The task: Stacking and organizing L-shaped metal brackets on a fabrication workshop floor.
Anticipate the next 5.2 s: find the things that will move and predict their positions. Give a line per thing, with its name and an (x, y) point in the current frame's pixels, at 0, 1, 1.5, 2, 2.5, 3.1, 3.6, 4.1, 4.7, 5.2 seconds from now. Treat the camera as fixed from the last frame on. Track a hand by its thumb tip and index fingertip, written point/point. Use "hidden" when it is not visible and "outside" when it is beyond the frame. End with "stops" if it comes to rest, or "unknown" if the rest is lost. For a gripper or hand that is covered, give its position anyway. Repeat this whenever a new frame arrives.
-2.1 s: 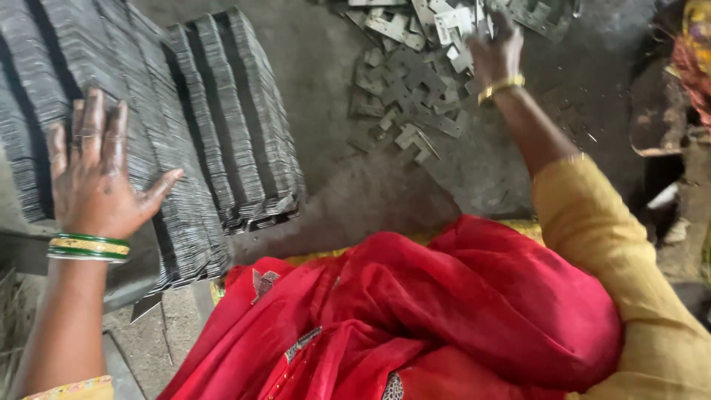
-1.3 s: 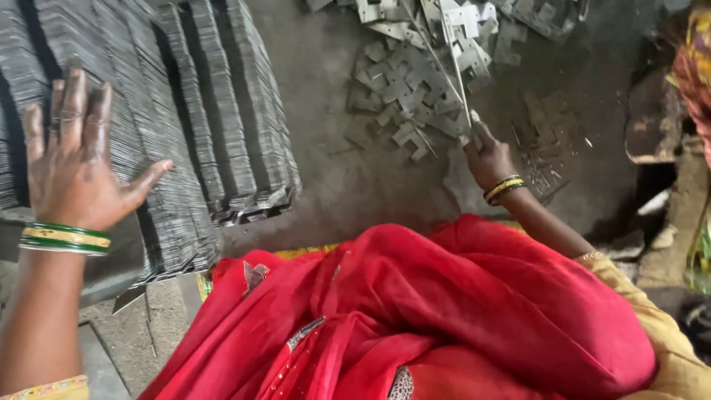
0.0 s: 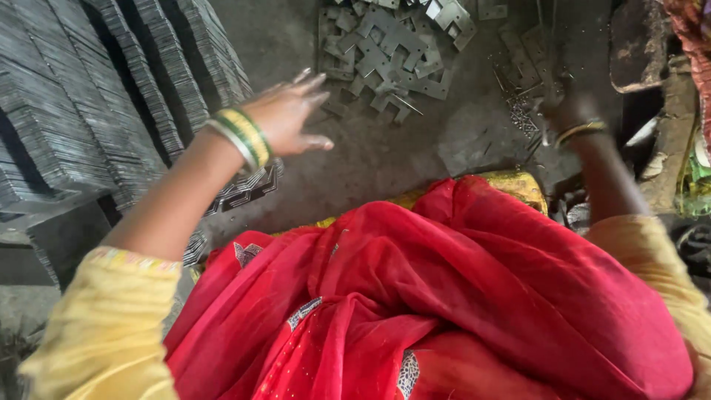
bunch of notched metal brackets: hidden hidden hidden hidden (362, 76) (413, 72) (364, 82) (369, 84) (374, 76) (378, 96)
left hand: (327, 149)/(324, 89) (349, 53)/(330, 43) (357, 74)/(345, 67) (349, 87)/(314, 76) (380, 94)/(346, 58) (385, 86)/(407, 48) (334, 50)/(373, 55) (356, 72)/(372, 66) (373, 72)/(379, 55) (378, 91)/(379, 79)
right hand: (547, 103)/(559, 79) (408, 47)/(410, 32) (393, 78)/(404, 48) (446, 65)/(425, 64) (435, 53)/(434, 36) (419, 71)/(420, 41) (400, 88)/(376, 73) (463, 19)/(474, 19) (452, 75)/(471, 48) unknown

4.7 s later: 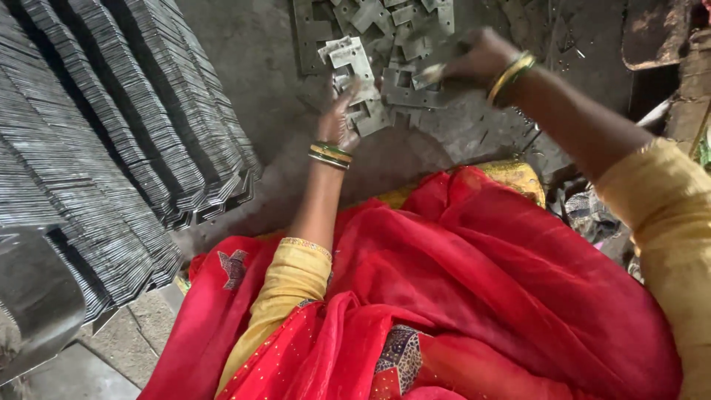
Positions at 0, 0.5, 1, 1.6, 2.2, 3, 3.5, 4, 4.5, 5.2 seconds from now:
bunch of notched metal brackets: (355, 84) (362, 103) (375, 91) (357, 96) (346, 101) (345, 107) (324, 104) (315, 108) (326, 109) (329, 104)
left hand: (354, 83)/(359, 61) (361, 99)/(362, 84) (368, 85)/(348, 72) (323, 79)/(353, 72) (302, 83)/(343, 76) (305, 86)/(357, 90) (285, 90)/(334, 79) (281, 93)/(325, 86) (290, 96)/(334, 86) (306, 107)/(297, 87)

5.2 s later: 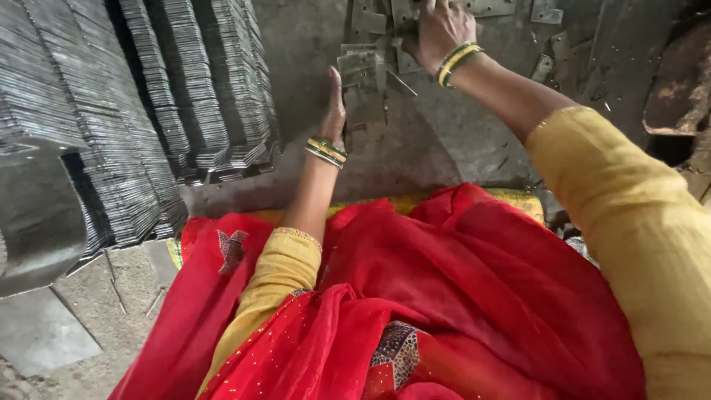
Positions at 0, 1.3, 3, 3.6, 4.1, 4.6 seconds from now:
bunch of notched metal brackets: (363, 91) (328, 103) (367, 85) (368, 79) (365, 75) (375, 82)
left hand: (340, 89)/(335, 68) (283, 84)/(321, 69) (334, 62)/(367, 57) (349, 65)/(378, 63) (342, 58)/(370, 55) (336, 51)/(378, 51)
right hand: (404, 42)/outside (366, 46)/(378, 29) (481, 14)/(483, 9) (463, 31)/outside (438, 9)/(448, 2) (435, 38)/outside

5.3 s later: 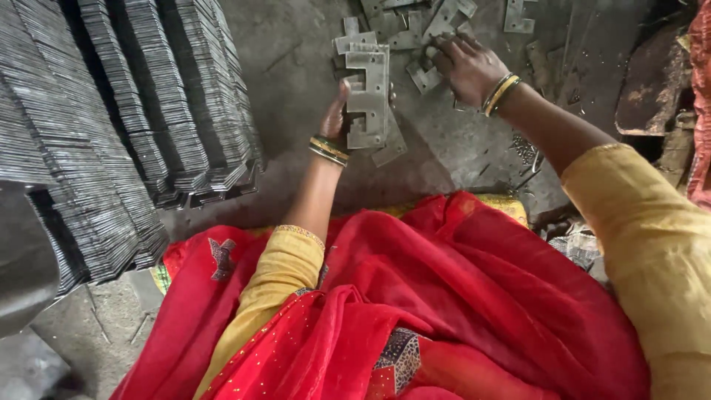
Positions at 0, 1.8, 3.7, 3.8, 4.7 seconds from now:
bunch of notched metal brackets: (369, 96) (355, 106) (353, 95) (353, 95) (345, 91)
left hand: (342, 83)/(379, 77) (330, 101)/(365, 93) (335, 99)/(347, 83) (337, 100)/(343, 84) (316, 92)/(345, 81)
right hand: (448, 74)/(436, 41) (400, 15)/outside (438, 29)/(426, 0) (438, 18)/outside (443, 55)/(450, 34)

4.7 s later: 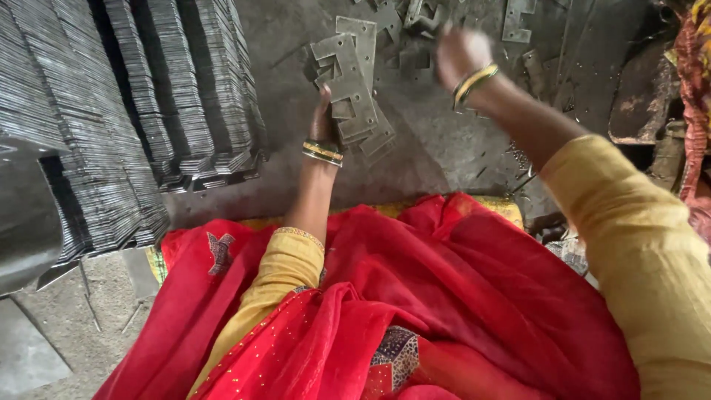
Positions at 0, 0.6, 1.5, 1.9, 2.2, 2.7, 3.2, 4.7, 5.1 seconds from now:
bunch of notched metal brackets: (351, 89) (356, 91) (359, 95) (378, 107) (382, 108) (403, 100) (408, 120) (431, 113) (428, 117)
left hand: (322, 88)/(350, 79) (321, 97)/(363, 84) (334, 97)/(362, 90) (353, 104)/(369, 95) (368, 100)/(381, 99) (397, 98)/(402, 102) (408, 92)/(392, 88) (391, 105)/(382, 82) (280, 208)/(277, 167)
right hand: (449, 58)/(456, 37) (454, 45)/(456, 10) (465, 103)/(467, 101) (398, 105)/(392, 37) (441, 63)/(425, 63) (424, 117)/(458, 52) (427, 131)/(439, 90) (433, 139)/(441, 88) (430, 143)/(440, 98)

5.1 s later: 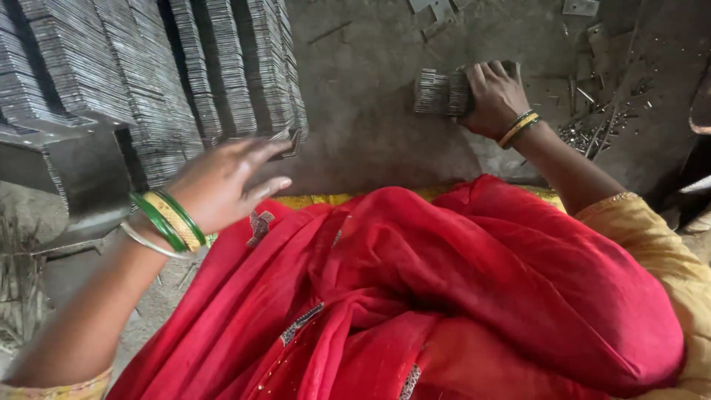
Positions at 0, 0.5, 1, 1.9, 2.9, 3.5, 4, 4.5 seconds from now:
bunch of notched metal brackets: (450, 92) (450, 89) (458, 93) (352, 105) (37, 172) (75, 155) (31, 169) (31, 169)
long thin metal tongs: (620, 87) (620, 87) (620, 87) (620, 87) (620, 87) (620, 87) (620, 87) (607, 2)
left hand: (289, 184)/(288, 143) (428, 130)/(435, 38) (425, 115)/(437, 63) outside outside (14, 178)/outside outside (334, 191)/(341, 130)
right hand: (453, 121)/(466, 72) (460, 100)/(474, 55) (464, 102)/(514, 45) (340, 117)/(333, 91) (111, 196)/outside (117, 182)/(113, 86) (451, 91)/(459, 63) (569, 130)/(585, 121)

